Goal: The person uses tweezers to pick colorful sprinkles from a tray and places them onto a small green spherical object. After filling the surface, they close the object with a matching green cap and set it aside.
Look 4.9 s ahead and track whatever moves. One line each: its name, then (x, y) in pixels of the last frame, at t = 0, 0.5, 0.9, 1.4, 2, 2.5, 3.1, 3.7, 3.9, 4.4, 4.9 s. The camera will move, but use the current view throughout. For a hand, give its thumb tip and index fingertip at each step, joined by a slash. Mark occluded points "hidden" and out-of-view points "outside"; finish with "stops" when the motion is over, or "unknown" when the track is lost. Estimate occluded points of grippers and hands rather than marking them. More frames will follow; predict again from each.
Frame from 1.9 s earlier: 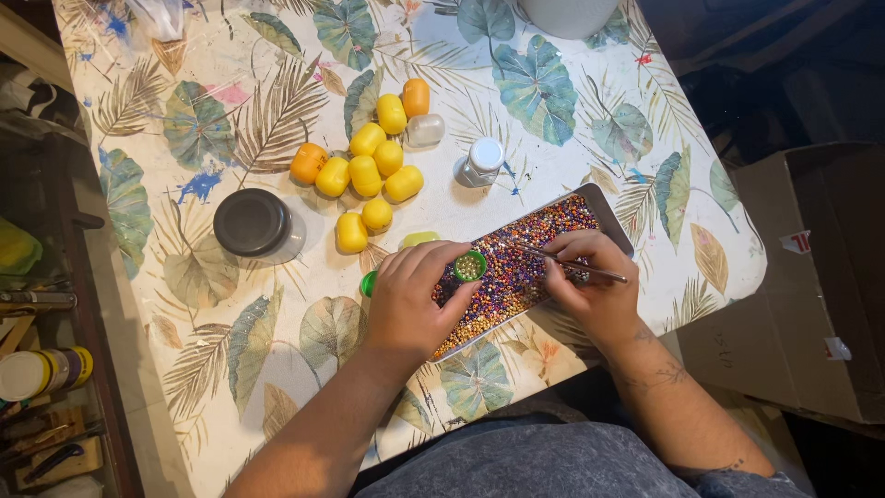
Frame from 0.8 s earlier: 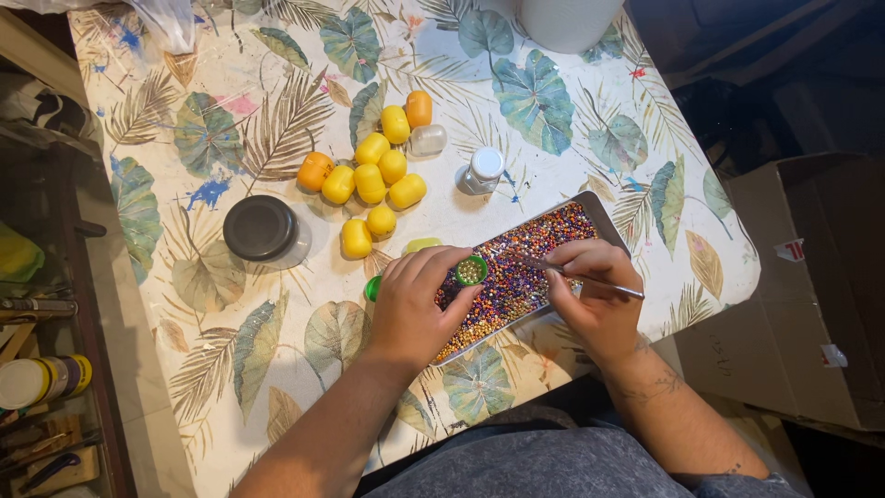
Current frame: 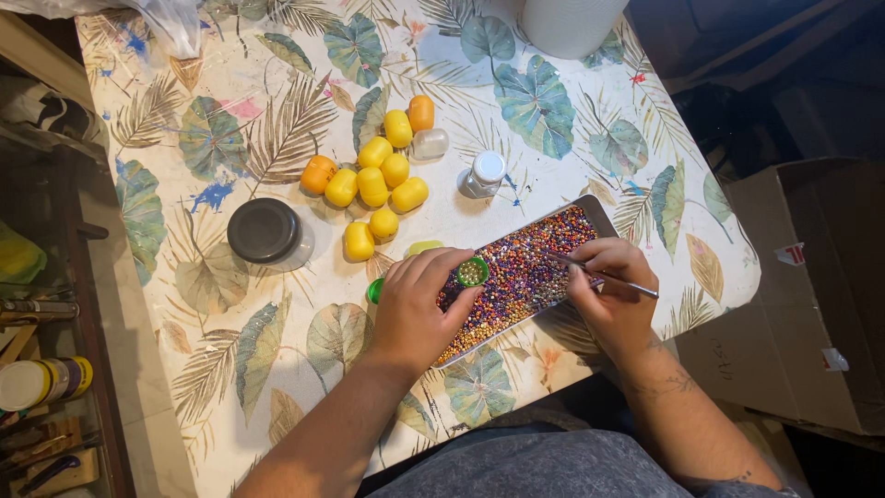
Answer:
metal tweezers: (602, 274) (593, 284) (589, 282) (594, 288) (596, 272) (585, 275) (587, 276) (566, 317) (591, 310) (615, 292) (609, 293)
right hand: (571, 265)/(595, 270) (559, 273)/(581, 282) (558, 273)/(578, 283) (562, 278)/(583, 287) (571, 263)/(593, 267) (560, 263)/(579, 272) (562, 267)/(584, 277) (516, 307)/(540, 313) (547, 297)/(571, 304) (587, 278)/(611, 289) (577, 278)/(600, 289)

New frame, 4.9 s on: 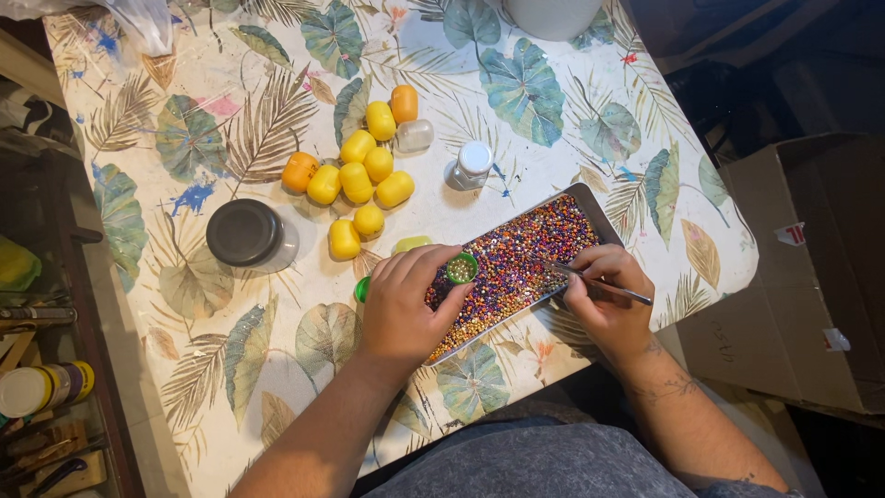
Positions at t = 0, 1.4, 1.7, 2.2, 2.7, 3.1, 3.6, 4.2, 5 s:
metal tweezers: (600, 284) (600, 274) (589, 275) (594, 286) (593, 297) (606, 270) (597, 275) (570, 314) (559, 312)
right hand: (568, 269)/(591, 280) (568, 260)/(591, 269) (559, 264)/(580, 273) (559, 272)/(583, 285) (548, 283)/(572, 292) (583, 258)/(606, 269) (565, 263)/(585, 273) (531, 307)/(558, 314) (525, 297)/(542, 303)

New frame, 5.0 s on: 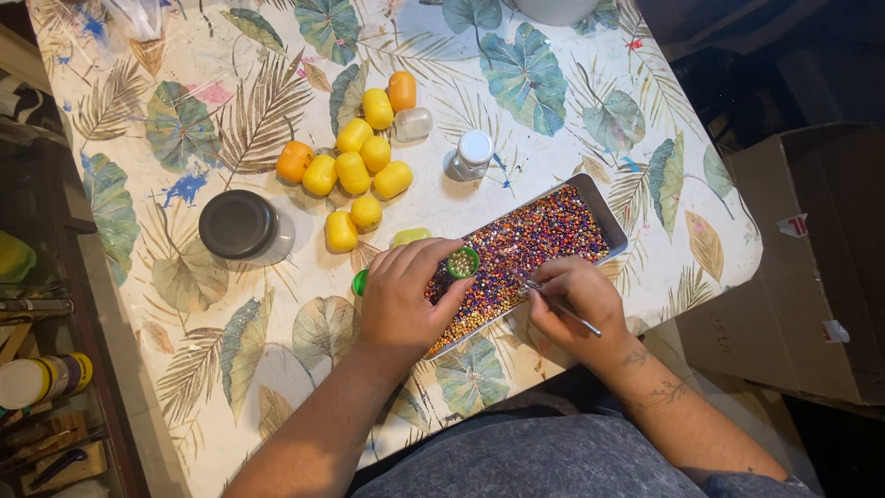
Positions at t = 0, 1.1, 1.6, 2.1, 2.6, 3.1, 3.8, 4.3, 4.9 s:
metal tweezers: (560, 306) (578, 326) (603, 314) (602, 313) (563, 309) (623, 256) (621, 269) (603, 265) (625, 254)
right hand: (525, 290)/(542, 296) (541, 308)/(558, 317) (571, 296)/(590, 311) (569, 292)/(589, 309) (524, 300)/(552, 310) (599, 261)/(632, 236) (587, 276)/(618, 263) (577, 273)/(616, 262) (597, 267)/(629, 237)

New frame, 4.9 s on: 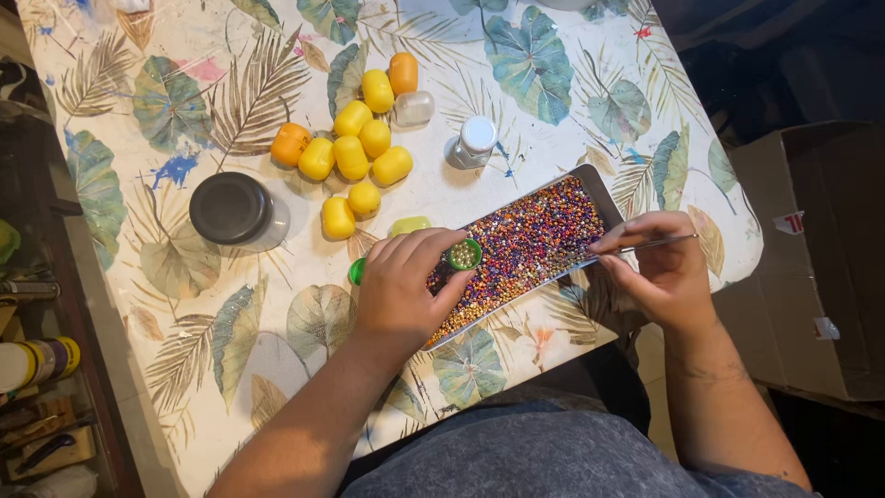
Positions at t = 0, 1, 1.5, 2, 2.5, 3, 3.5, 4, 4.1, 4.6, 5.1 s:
metal tweezers: (631, 248) (619, 248) (631, 237) (575, 247) (628, 259) (624, 262) (629, 251) (582, 261) (598, 255) (628, 263) (624, 264)
right hand: (601, 260)/(635, 231) (599, 264)/(623, 232) (598, 252)/(637, 221) (545, 261)/(581, 232) (598, 262)/(629, 248) (595, 265)/(623, 257) (598, 251)/(633, 246) (549, 263)/(584, 257) (568, 255)/(603, 249) (604, 265)/(634, 257) (602, 264)/(634, 260)

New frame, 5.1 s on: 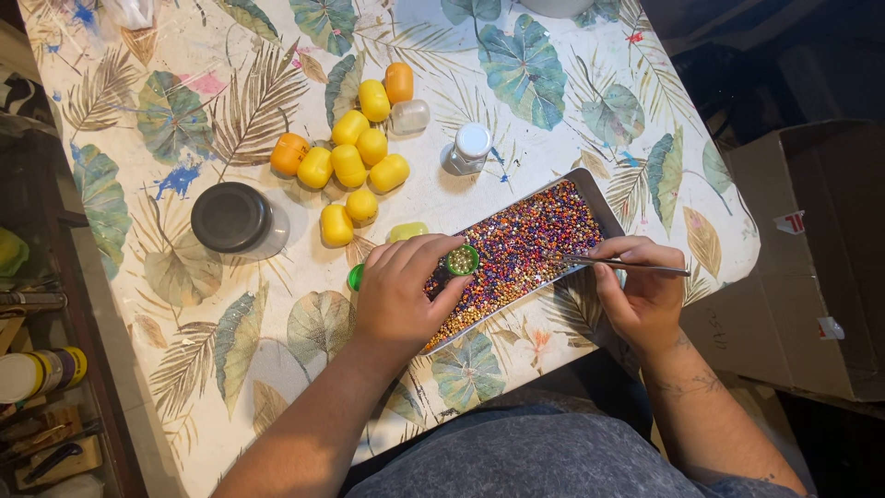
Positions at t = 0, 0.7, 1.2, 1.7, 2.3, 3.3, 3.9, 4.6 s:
metal tweezers: (619, 264) (617, 245) (622, 236) (599, 243) (625, 222) (602, 246) (592, 254) (596, 248)
right hand: (597, 265)/(629, 260) (590, 252)/(627, 235) (609, 253)/(618, 231) (583, 258)/(593, 240) (591, 238)/(622, 221) (580, 262)/(598, 245) (570, 271)/(584, 256) (570, 265)/(587, 250)

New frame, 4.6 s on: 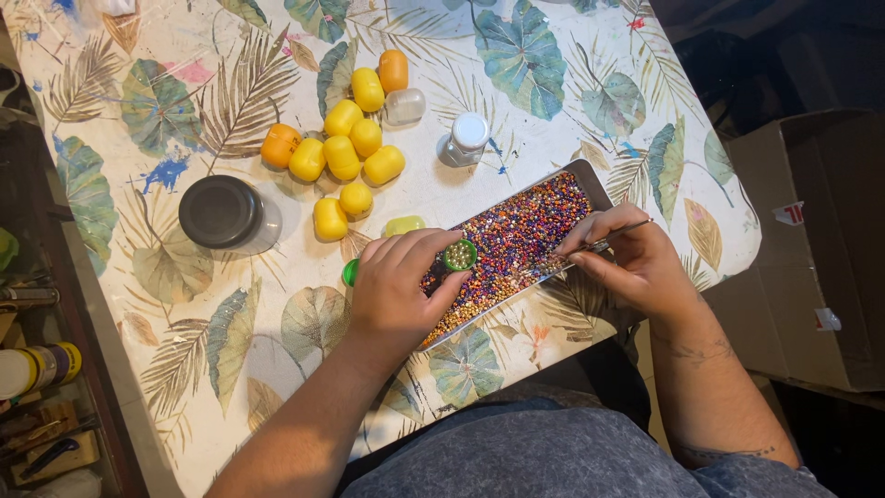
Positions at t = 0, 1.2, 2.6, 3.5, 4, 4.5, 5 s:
metal tweezers: (597, 242) (572, 241) (671, 212) (610, 216) (601, 207) (624, 224) (572, 310)
small green round container: (460, 255) (459, 255) (461, 254) (398, 279) (391, 273) (413, 268) (394, 248)
metal tray of colorful sprinkles: (506, 253) (506, 253) (506, 253) (472, 281) (464, 275) (478, 269) (477, 268)
left hand: (461, 272)/(459, 233) (459, 272)/(459, 230) (466, 271)/(459, 235) (406, 292)/(385, 259) (402, 286)/(379, 252) (421, 284)/(404, 246) (404, 263)/(385, 226)
right hand: (571, 259)/(588, 244) (550, 262)/(568, 242) (650, 212)/(684, 205) (604, 212)/(621, 207) (593, 203)/(610, 199) (585, 229)/(617, 217) (534, 304)/(549, 306)

